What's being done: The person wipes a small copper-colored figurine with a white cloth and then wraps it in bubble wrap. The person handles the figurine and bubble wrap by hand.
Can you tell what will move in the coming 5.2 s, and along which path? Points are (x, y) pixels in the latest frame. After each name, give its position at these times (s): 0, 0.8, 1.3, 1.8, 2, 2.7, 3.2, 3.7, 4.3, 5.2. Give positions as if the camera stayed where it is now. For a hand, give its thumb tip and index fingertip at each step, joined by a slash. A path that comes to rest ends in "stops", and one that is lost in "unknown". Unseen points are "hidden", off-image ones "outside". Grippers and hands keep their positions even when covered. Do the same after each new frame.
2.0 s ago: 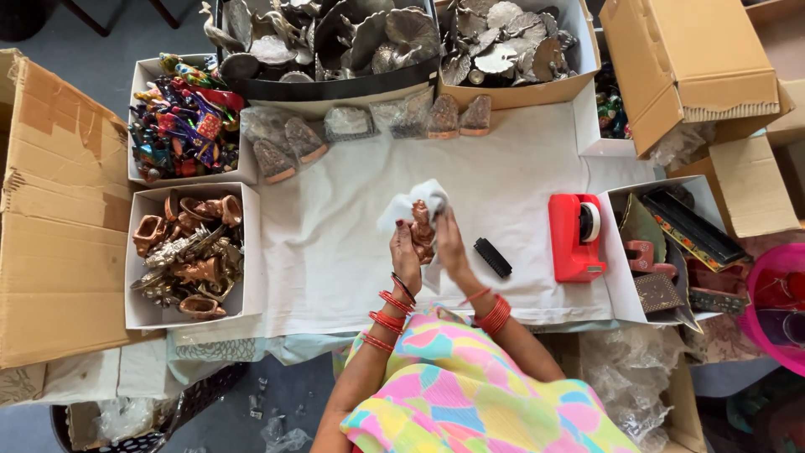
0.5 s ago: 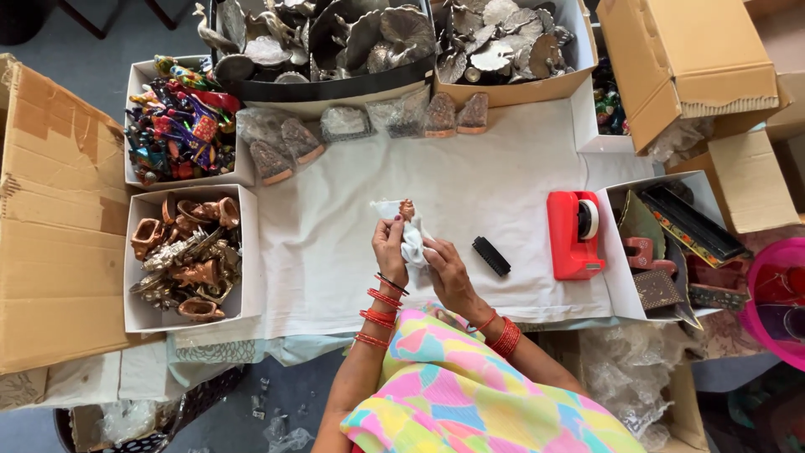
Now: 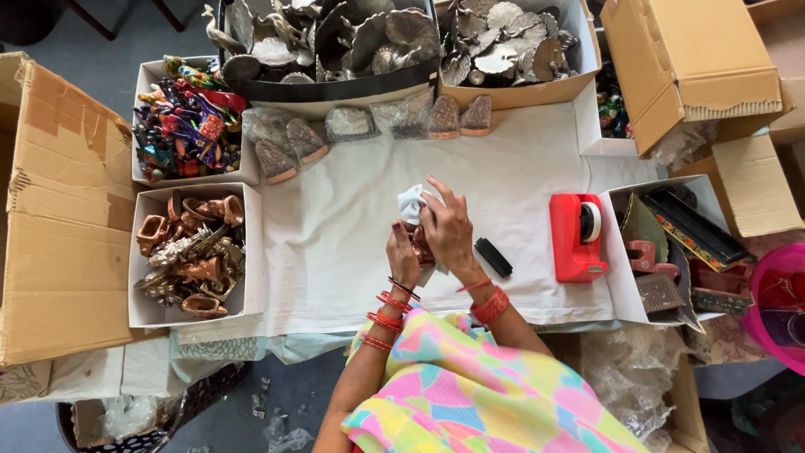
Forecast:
small copper figurine: (419, 242) (412, 218) (409, 218) (408, 231) (406, 226) (424, 227) (424, 230) (416, 233) (409, 215) (424, 227)
white cloth: (414, 205) (407, 233) (403, 232) (427, 239) (422, 232) (433, 206) (424, 204) (424, 206) (412, 220) (409, 216)
left hand: (392, 224)/(417, 233) (375, 225)/(405, 227) (368, 231)/(400, 226) (372, 224)/(397, 224) (397, 218)/(398, 220) (423, 224)/(425, 212) (411, 223)/(425, 217) (401, 220)/(406, 219) (396, 222)/(407, 213) (416, 223)/(419, 221)
right hand: (425, 213)/(422, 194) (423, 248)/(418, 237) (418, 247)/(412, 240) (430, 235)/(422, 220) (432, 234)/(425, 222) (443, 221)/(441, 214) (438, 211)/(433, 207) (419, 227)/(426, 200) (410, 256)/(408, 232) (436, 213)/(416, 222)

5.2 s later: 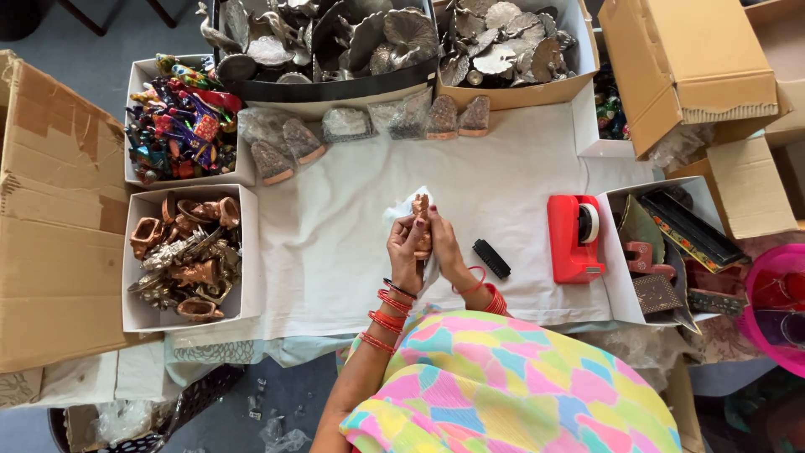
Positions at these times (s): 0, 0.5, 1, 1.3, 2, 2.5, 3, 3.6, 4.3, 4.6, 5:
small copper figurine: (421, 225) (416, 223) (408, 204) (421, 223) (415, 224) (425, 225) (406, 227) (409, 230) (411, 226) (415, 217) (408, 220)
white cloth: (406, 214) (399, 222) (404, 221) (400, 218) (425, 220) (412, 199) (438, 223) (398, 227) (422, 226) (403, 209) (413, 216)
left hand: (413, 222)/(416, 220) (404, 217)/(410, 219) (389, 211)/(405, 207) (406, 217)/(416, 221) (404, 217)/(417, 216) (412, 219)/(422, 222) (395, 218)/(407, 219) (401, 219)/(407, 221) (398, 215)/(402, 215) (407, 220)/(412, 208) (384, 216)/(402, 212)
right hand: (434, 211)/(413, 220) (427, 221)/(420, 211) (405, 251)/(405, 223) (434, 201)/(422, 206) (442, 222)/(419, 218) (434, 217)/(420, 207) (462, 219)/(459, 210) (427, 236)/(422, 228) (428, 243)/(424, 237) (427, 231)/(424, 224) (420, 256)/(420, 248)

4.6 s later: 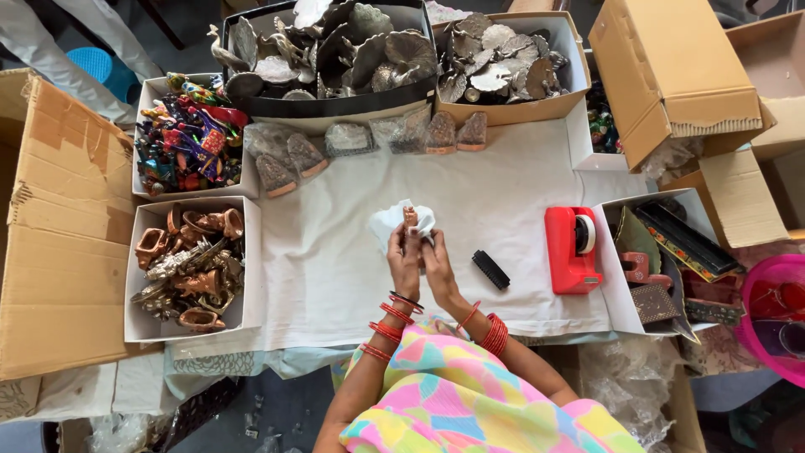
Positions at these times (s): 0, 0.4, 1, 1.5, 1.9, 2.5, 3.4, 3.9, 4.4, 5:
small copper figurine: (411, 230) (405, 233) (403, 227) (421, 234) hidden hidden (408, 249) (400, 259) (407, 278) (432, 251)
white cloth: (400, 221) (410, 229) (408, 221) (389, 234) (400, 230) (400, 229) (395, 229) (453, 218) (458, 209) (533, 176)
left hand: (403, 232)/(409, 221) (381, 229)/(399, 225) (401, 225)/(406, 220) (417, 231)/(420, 225) (379, 230)/(395, 220) (368, 240)/(396, 229) (384, 234)/(412, 238) (403, 254)/(403, 256) (407, 277)/(409, 276) (428, 254)/(427, 246)
right hand: (423, 243)/(420, 237) (416, 268)/(416, 260) (420, 252)/(420, 249) (433, 242)/(426, 239) (414, 267)/(412, 248) (405, 267)/(408, 256) (432, 238)/(433, 231) (514, 238)/(523, 233) (462, 245)/(460, 212) (529, 249)/(528, 225)

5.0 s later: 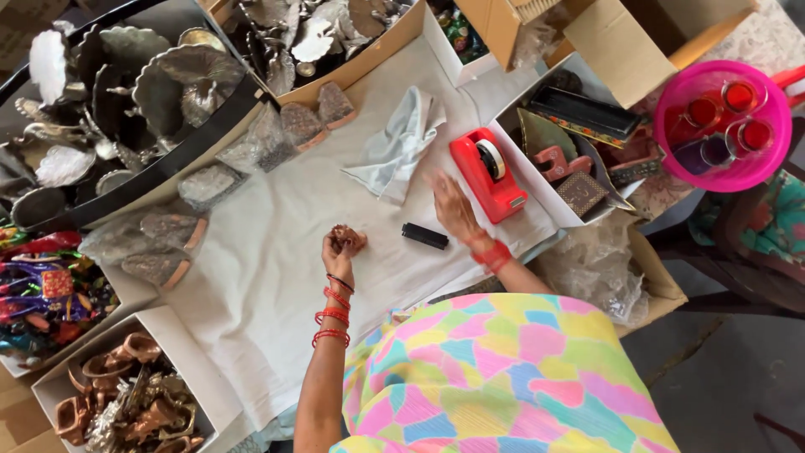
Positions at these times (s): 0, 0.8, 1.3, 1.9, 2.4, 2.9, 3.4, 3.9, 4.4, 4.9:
small copper figurine: (350, 239) (354, 218) stops
crumpled bubble wrap piece: hidden hidden hidden hidden hidden (553, 34) (538, 101) (409, 241) (338, 250) (332, 285)
clear bubble wrap sheet: (533, 44) (533, 44) (533, 44) (533, 44) (533, 44) outside (507, 23) (493, 62) (486, 80) (386, 214)
left hand: (349, 240)/(344, 234) (568, 421)/(598, 411) unknown
right hand: (439, 195)/(426, 174) (447, 235)/(442, 207) (603, 223)/(653, 225) (629, 223)/(660, 215) (531, 18)/outside (575, 36)/(577, 32) (568, 118)/(557, 96) (434, 201)/(424, 179) (471, 113)/(467, 100) (416, 210)/(401, 203)

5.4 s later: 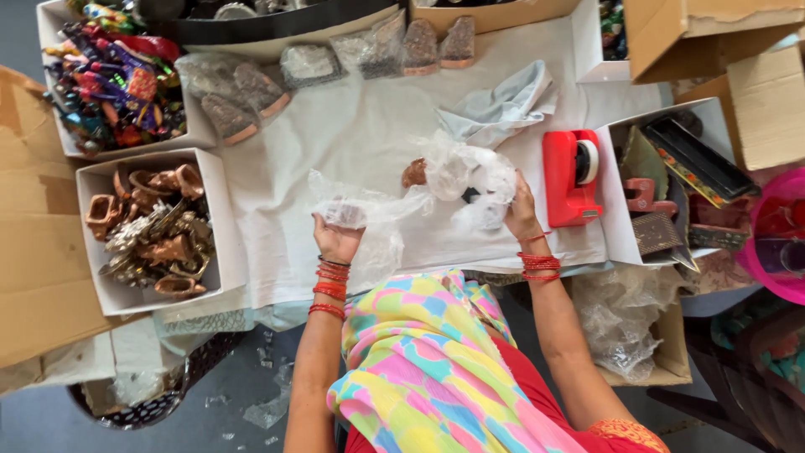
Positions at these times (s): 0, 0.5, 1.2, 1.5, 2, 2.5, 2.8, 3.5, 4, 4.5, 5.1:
crumpled bubble wrap piece: (357, 220) (358, 229) (331, 241) (340, 265) (363, 277) (396, 275) (392, 269) (454, 253) (625, 296) (617, 314) (635, 313)
clear bubble wrap sheet: (470, 180) (440, 182) (451, 189) (379, 215) (375, 214) (375, 214) (375, 214) (400, 206) (408, 200) (385, 210) (405, 185)
left hand: (313, 210)/(339, 195) (328, 213)/(347, 201) (321, 242)/(329, 225) (326, 258)/(337, 251) (363, 276)/(352, 237) (394, 277)/(405, 260) (387, 268)/(391, 253) (385, 215)/(376, 193) (378, 190)/(374, 181) (359, 200)/(353, 193) (377, 192)/(377, 195)
right hand: (509, 178)/(497, 169) (439, 248)/(443, 240) (483, 180)/(499, 159) (404, 223)/(396, 200) (418, 270)/(402, 217) (425, 263)/(385, 252) (430, 263)/(405, 246) (475, 266)/(471, 245) (638, 301)/(639, 286) (598, 318)/(623, 323) (605, 311)/(608, 312)

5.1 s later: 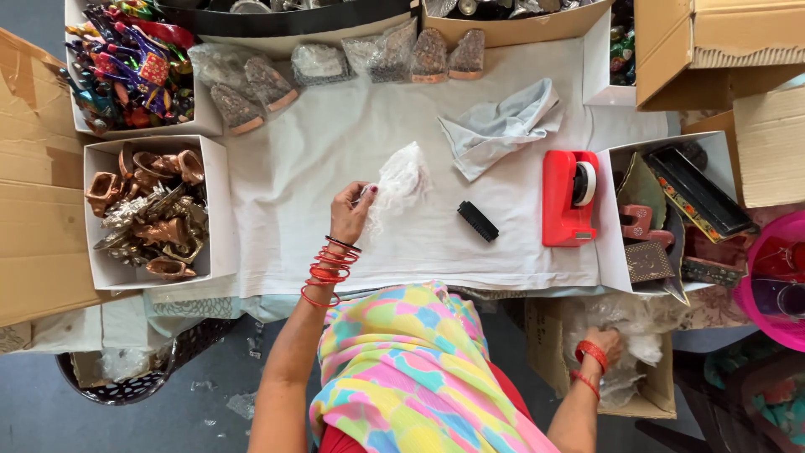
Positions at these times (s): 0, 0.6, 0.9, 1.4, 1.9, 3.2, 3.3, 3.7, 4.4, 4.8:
clear bubble wrap sheet: (400, 182) (433, 184) (409, 221) (387, 164) (393, 167) (407, 175) (412, 171) (437, 143) (444, 118) (429, 145)
left hand: (373, 189)/(373, 192) (411, 201)/(405, 193) (393, 202)/(397, 179) (405, 202)/(396, 198) (389, 204)/(385, 201) (397, 193)/(388, 186) (409, 197)/(394, 186) (398, 170)/(402, 158) (388, 153)/(383, 149) (362, 149)/(353, 139)
right hand: (599, 329)/(602, 330) (548, 253)/(552, 239) (432, 203)/(434, 179) (427, 192)/(431, 186) (443, 184)/(443, 175) (453, 179)/(453, 170) (450, 187)/(448, 179) (470, 138)/(469, 131) (476, 121)/(476, 119) (521, 128)/(502, 109)

